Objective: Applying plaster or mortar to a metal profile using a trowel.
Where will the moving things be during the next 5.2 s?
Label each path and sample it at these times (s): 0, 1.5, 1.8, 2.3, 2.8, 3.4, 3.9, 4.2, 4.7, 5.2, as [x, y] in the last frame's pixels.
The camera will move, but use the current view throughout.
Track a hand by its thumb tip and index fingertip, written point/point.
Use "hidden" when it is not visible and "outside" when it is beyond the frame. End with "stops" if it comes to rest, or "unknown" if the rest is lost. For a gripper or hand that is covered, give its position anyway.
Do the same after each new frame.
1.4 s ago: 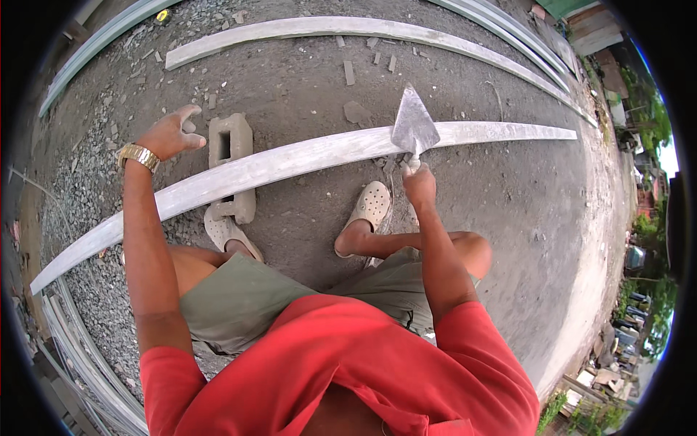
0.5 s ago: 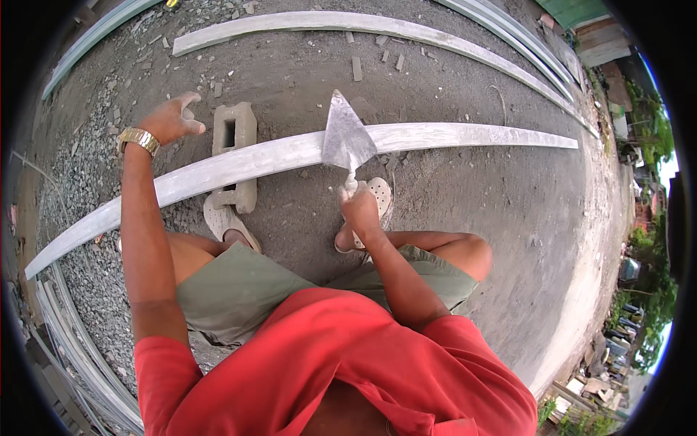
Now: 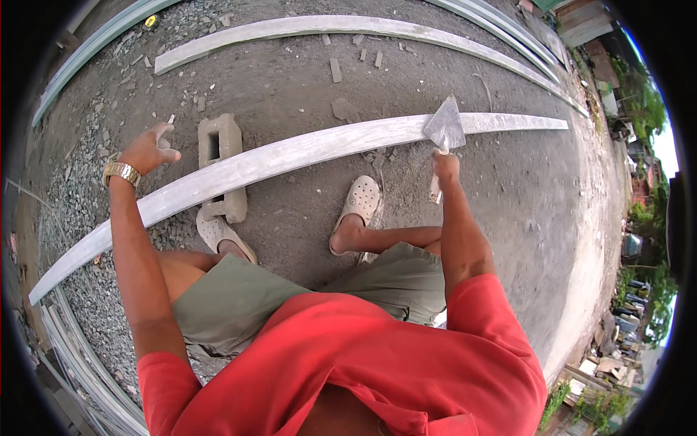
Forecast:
pointed steel trowel: [444, 135] [406, 125] [423, 130] [408, 124] [387, 124] [430, 128] [429, 129] [323, 132] [385, 127] [380, 129]
left hand: [177, 154]/[173, 123] [185, 147]/[182, 114] [181, 151]/[179, 119] [186, 142]/[183, 112] [194, 136]/[191, 105] [203, 135]/[202, 106] [199, 135]/[197, 106] [205, 136]/[205, 105] [182, 153]/[178, 124] [192, 142]/[190, 113]
right hand: [434, 154]/[436, 161] [397, 153]/[408, 159] [409, 153]/[415, 161] [402, 151]/[410, 158] [388, 155]/[400, 158] [405, 149]/[413, 156] [406, 148]/[414, 156] [332, 169]/[345, 166] [381, 159]/[393, 163] [380, 164]/[391, 166]

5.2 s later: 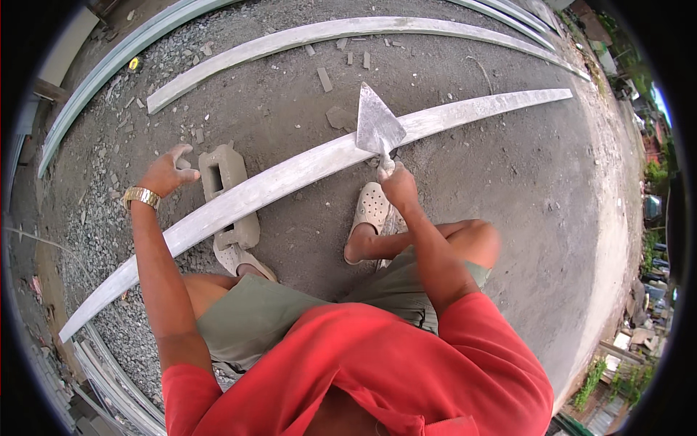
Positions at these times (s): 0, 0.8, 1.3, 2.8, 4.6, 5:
pointed steel trowel: [380, 134] [395, 130] [349, 149] [390, 140] [373, 141] [420, 133]
left hand: [194, 177]/[188, 149] [189, 180]/[182, 152] [198, 169]/[192, 140] [194, 175]/[188, 147] [182, 189]/[176, 161] [183, 182]/[178, 154]
right hand: [384, 169]/[397, 170] [392, 162]/[404, 166] [353, 188]/[366, 186] [393, 170]/[405, 172] [372, 179]/[384, 180] [405, 166]/[416, 169]

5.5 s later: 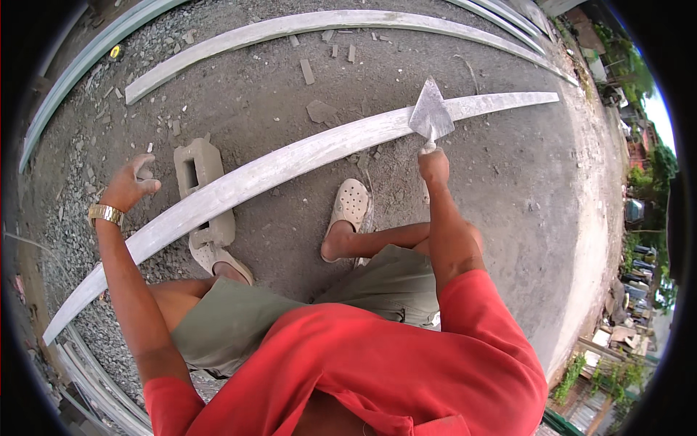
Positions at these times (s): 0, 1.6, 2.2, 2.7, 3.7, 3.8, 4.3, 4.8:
pointed steel trowel: [430, 122] [350, 169] [433, 166] [404, 168] [374, 165] [368, 167] [379, 162] [375, 159]
left hand: [155, 188]/[152, 155] [147, 188]/[141, 157] [295, 193]/[278, 154] [213, 197]/[179, 194] [219, 231]/[182, 204] [207, 232]/[168, 208] [249, 200]/[231, 164] [173, 243]/[155, 214]
right hand: [418, 152]/[426, 156] [354, 202]/[362, 200] [432, 183]/[421, 187] [416, 189]/[402, 197] [391, 188]/[377, 194] [385, 191]/[374, 199] [386, 201]/[378, 198] [363, 200]/[363, 198]

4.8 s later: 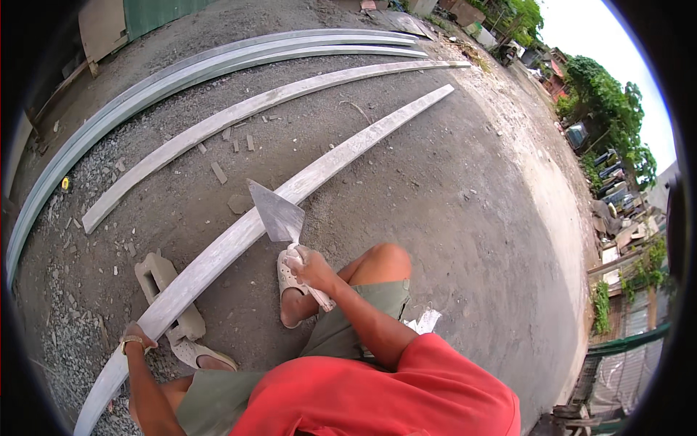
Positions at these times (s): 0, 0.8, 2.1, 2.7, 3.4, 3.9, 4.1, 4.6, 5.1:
pointed steel trowel: [284, 223] [314, 231] [371, 202] [356, 206] [336, 124] [313, 181] [280, 202] [263, 217] [298, 184]
left hand: [156, 348]/[133, 326] [203, 299]/[183, 273] [217, 268]/[213, 240] [188, 312]/[177, 274] [154, 341]/[140, 304] [134, 334]/[113, 305] [134, 336]/[116, 310] [134, 316]/[117, 287] [132, 326]/[114, 299]
right hand: [286, 260]/[289, 259] [334, 243]/[345, 246] [293, 219]/[300, 230] [346, 224]/[352, 232] [338, 164]/[342, 169] [314, 199]/[318, 212] [286, 233]/[296, 235] [272, 251]/[284, 252] [295, 208]/[298, 217]

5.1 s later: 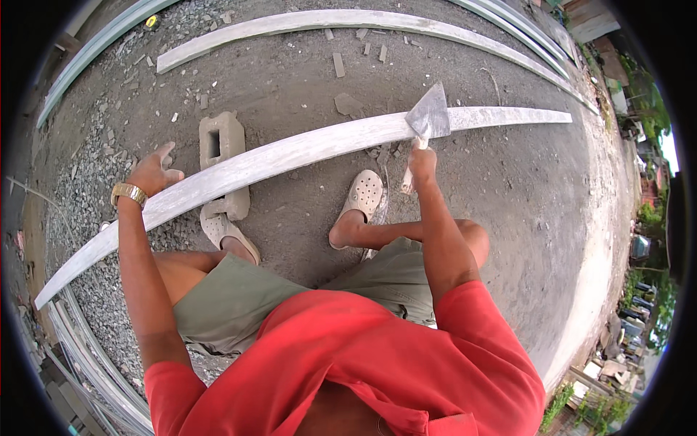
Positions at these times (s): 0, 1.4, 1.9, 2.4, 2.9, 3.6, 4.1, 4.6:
pointed steel trowel: [427, 122] [437, 134] [433, 120] [379, 123] [364, 126] [341, 139] [449, 167] [455, 167]
long plaster-coated metal profile: [294, 152] [294, 152] [294, 152] [294, 152] [294, 152] [294, 152] [293, 147] [284, 135]
left hand: [178, 179]/[170, 142] [185, 164]/[180, 127] [191, 160]/[186, 122] [201, 153]/[196, 114] [201, 153]/[197, 115] [211, 149]/[207, 110] [284, 165]/[292, 131] [310, 143]/[313, 133]
right hand: [412, 142]/[409, 152] [415, 149]/[409, 162] [421, 142]/[423, 154] [368, 158]/[377, 166] [357, 168]/[370, 173] [340, 173]/[349, 180] [443, 187]/[426, 195] [456, 180]/[444, 187]

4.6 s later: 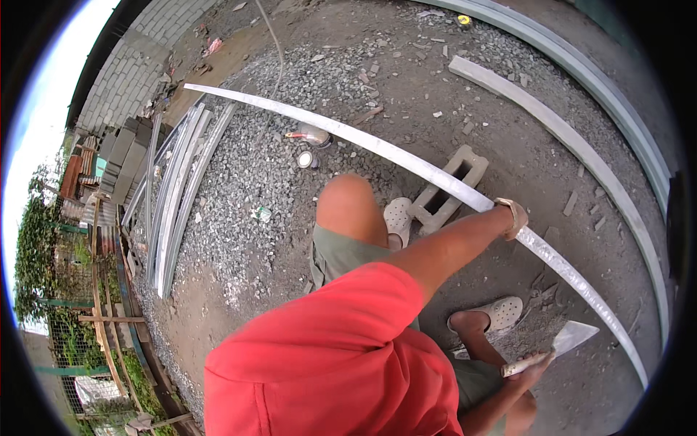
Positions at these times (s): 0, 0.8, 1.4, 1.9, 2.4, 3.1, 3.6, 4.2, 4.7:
pointed steel trowel: [563, 343] [582, 301] [565, 293] [550, 246] [483, 228] [523, 260] [532, 255] [528, 184] [417, 193]
long plaster-coated metal profile: [479, 202] [472, 188] [486, 190] stops
left hand: [502, 233]/[508, 228] [363, 164]/[384, 134] [338, 163]/[342, 125] [329, 152]/[337, 122] [364, 171]/[371, 128] [353, 157]/[347, 127] [374, 169]/[379, 135] [442, 182]/[447, 146] [390, 231]/[388, 211]
right hand: [556, 353]/[543, 350] [569, 323]/[557, 319] [552, 309]/[547, 315] [525, 277]/[530, 284] [462, 262]/[472, 267] [497, 273]/[489, 277] [506, 273]/[513, 268] [484, 181]/[477, 182] [581, 285]/[572, 278]

